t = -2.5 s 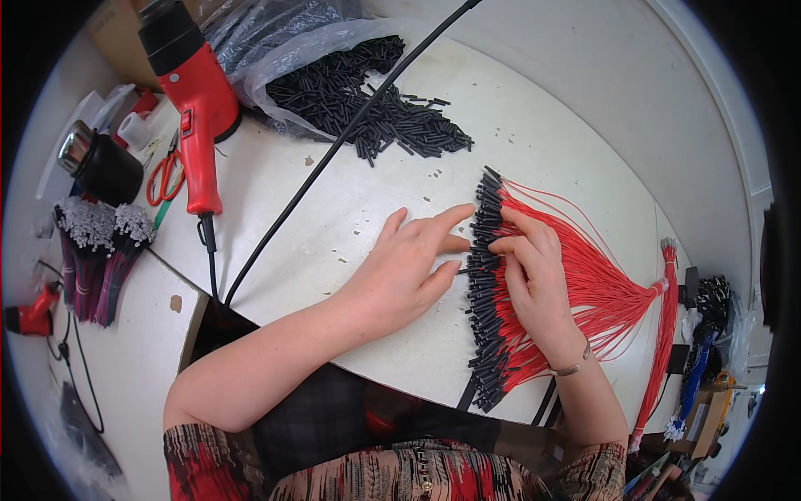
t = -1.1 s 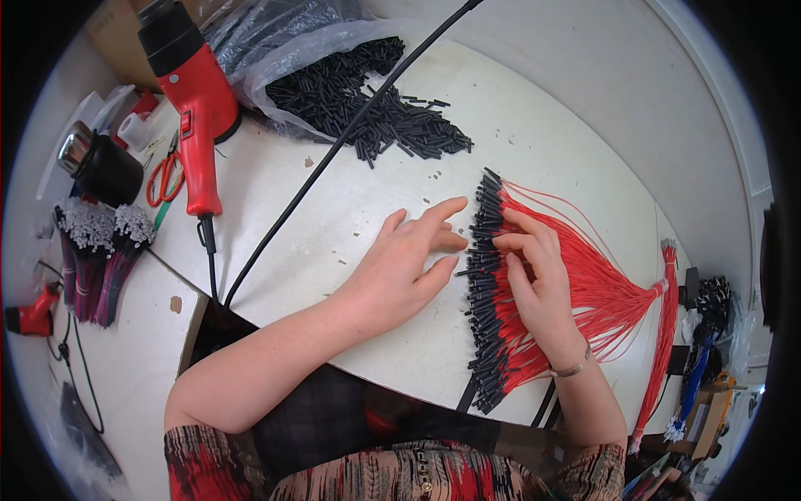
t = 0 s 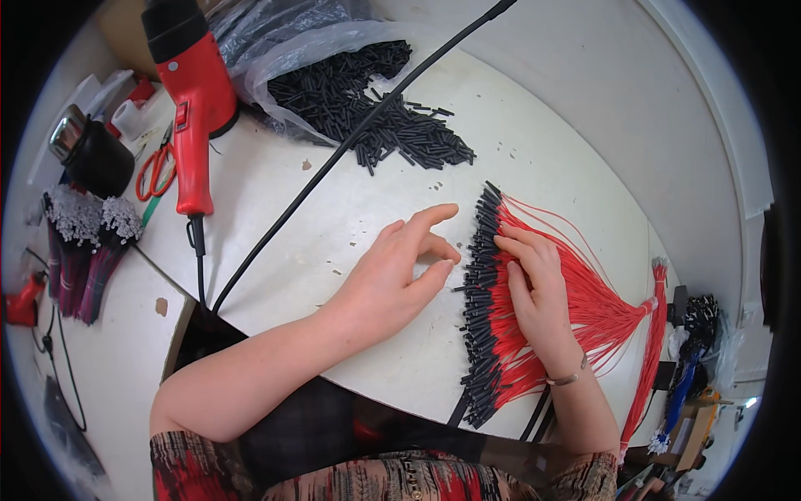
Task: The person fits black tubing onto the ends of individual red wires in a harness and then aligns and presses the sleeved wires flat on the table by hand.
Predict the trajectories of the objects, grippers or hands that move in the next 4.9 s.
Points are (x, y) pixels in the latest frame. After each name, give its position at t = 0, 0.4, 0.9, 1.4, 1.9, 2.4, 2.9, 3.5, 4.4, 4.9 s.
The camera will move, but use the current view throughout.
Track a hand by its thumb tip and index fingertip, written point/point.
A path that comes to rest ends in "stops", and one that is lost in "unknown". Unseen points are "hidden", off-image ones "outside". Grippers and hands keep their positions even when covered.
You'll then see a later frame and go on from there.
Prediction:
red wire harness with black sleeved ends: (571, 307) (572, 307) (542, 305) stops
single red wire: (538, 209) (538, 209) (514, 201) (532, 186) (526, 193) (518, 196) (514, 202) (513, 209) (505, 214) (510, 208)
short black tubing piece: hidden hidden hidden hidden (413, 169) (417, 172) (477, 179) (491, 196) (492, 209) (488, 194)
left hand: (444, 267)/(450, 214) (444, 266)/(449, 213) (432, 256)/(440, 213) (404, 186)/(412, 181) (402, 164)/(402, 162) (412, 175)/(417, 168) (483, 177)/(482, 177) (488, 188)/(492, 191) (494, 197)/(495, 200) (483, 169)/(492, 190)
right hand: (515, 267)/(502, 241) (516, 263)/(503, 237) (521, 196)/(525, 194) (534, 190)/(540, 192) (524, 194)/(527, 189) (521, 200)/(520, 198) (516, 205)/(519, 206) (514, 210)/(520, 206) (510, 215)/(514, 212) (516, 210)/(518, 210)

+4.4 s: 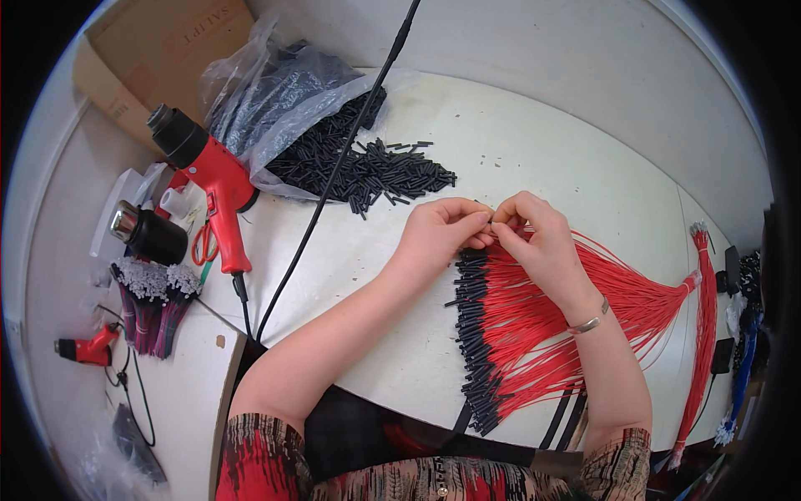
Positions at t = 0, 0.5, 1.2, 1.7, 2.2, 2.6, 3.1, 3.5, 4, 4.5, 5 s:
short black tubing piece: (487, 222) (479, 208) (489, 212) (487, 211) (485, 210) (486, 205) hidden hidden hidden hidden hidden
left hand: (481, 210)/(487, 213) (461, 188)/(480, 204) (474, 193)/(492, 208) (470, 191)/(489, 208) (417, 163)/(440, 173) (408, 153)/(434, 161) (413, 154)/(440, 162) (417, 157)/(440, 164) (337, 332)/(378, 330) (394, 409)/(407, 383) (446, 423)/(447, 380)
right hand: (500, 225)/(503, 221) (505, 217)/(507, 217) (506, 218)/(507, 216) (506, 217)/(507, 218) (504, 221)/(507, 219) (512, 208)/(510, 204) (514, 216)/(507, 216) (525, 215)/(519, 200) (570, 318)/(570, 296) (553, 372)/(545, 354) (526, 381)/(502, 364)

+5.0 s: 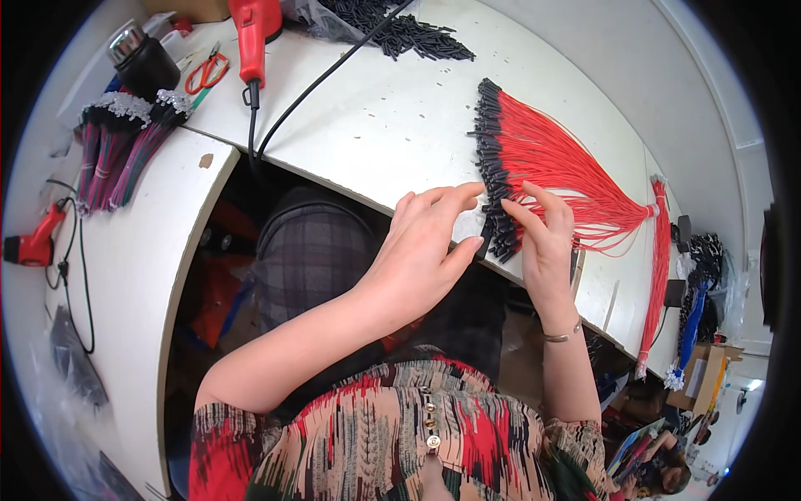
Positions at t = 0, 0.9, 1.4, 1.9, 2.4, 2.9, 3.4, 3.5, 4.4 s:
left hand: (471, 242)/(476, 191) (468, 267)/(487, 216) unknown
right hand: (526, 229)/(509, 204) (537, 235)/(525, 223) (536, 235)/(524, 224) (533, 234)/(522, 223) (533, 237)/(522, 231) (532, 236)/(519, 223) (530, 238)/(519, 229) (531, 238)/(518, 227) (529, 241)/(519, 234)

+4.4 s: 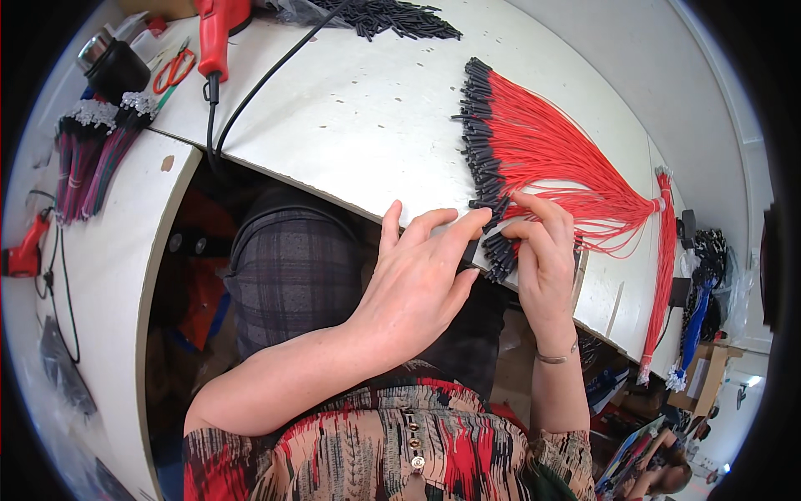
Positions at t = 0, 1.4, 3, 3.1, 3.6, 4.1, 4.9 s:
right hand: (526, 241)/(514, 233) (523, 240)/(510, 223) (526, 238)/(512, 220) (525, 237)/(511, 220) (526, 237)/(512, 221) (526, 238)/(512, 220) (534, 229)/(519, 204)

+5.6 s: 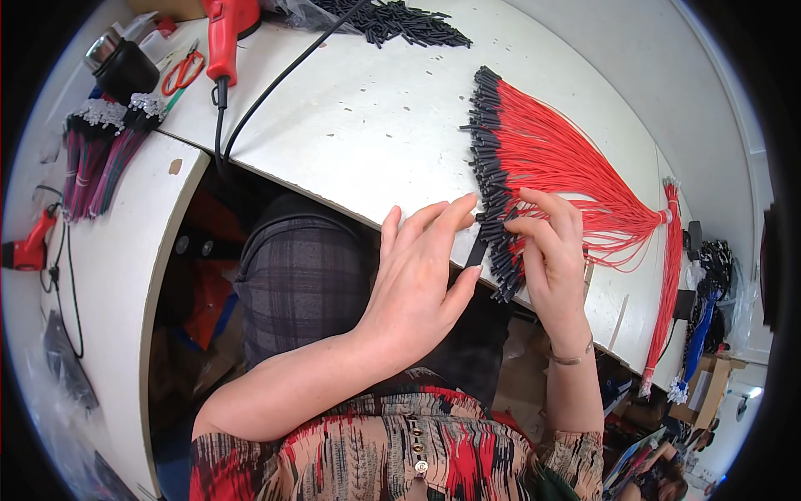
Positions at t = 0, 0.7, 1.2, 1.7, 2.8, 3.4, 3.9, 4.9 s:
right hand: (532, 240)/(517, 226) (533, 235)/(515, 210) (531, 233)/(518, 219) (530, 230)/(516, 217) (524, 234)/(513, 219) (526, 228)/(517, 217) (526, 232)/(517, 220) (525, 232)/(510, 211)

